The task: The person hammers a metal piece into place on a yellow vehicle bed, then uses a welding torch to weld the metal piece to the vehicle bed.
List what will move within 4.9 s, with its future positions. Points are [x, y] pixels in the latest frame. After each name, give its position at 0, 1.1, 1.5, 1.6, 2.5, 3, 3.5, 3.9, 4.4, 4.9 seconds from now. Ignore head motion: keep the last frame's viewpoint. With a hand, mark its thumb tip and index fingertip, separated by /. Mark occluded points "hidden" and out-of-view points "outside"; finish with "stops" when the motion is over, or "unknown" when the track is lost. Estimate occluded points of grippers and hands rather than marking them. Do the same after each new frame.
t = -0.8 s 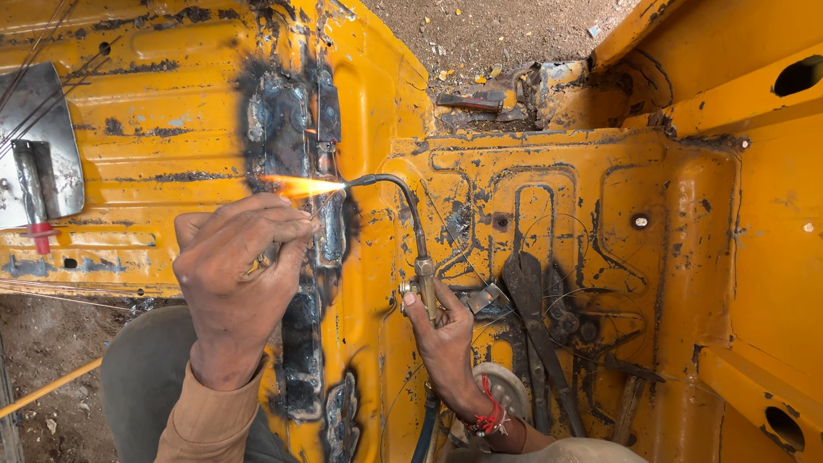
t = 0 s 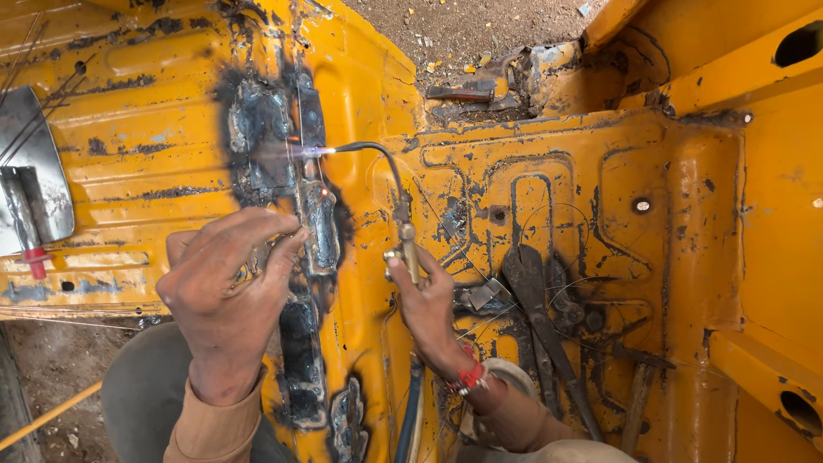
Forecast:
thin welding filler rod: hidden [257, 194] [267, 198] [270, 198] [277, 196] [278, 194] [282, 195] stops
left hand: [296, 237]/[285, 231] [244, 212]/[236, 214] [256, 211]/[249, 218] [257, 212]/[250, 219] [260, 212]/[263, 217] [264, 209]/[263, 215] [264, 210]/[270, 214] stops
right hand: [393, 261]/[394, 251] [382, 259]/[386, 247] [383, 260]/[385, 249] [383, 259]/[385, 248] [382, 258]/[380, 252] [381, 260]/[380, 252] [381, 259]/[377, 254] stops

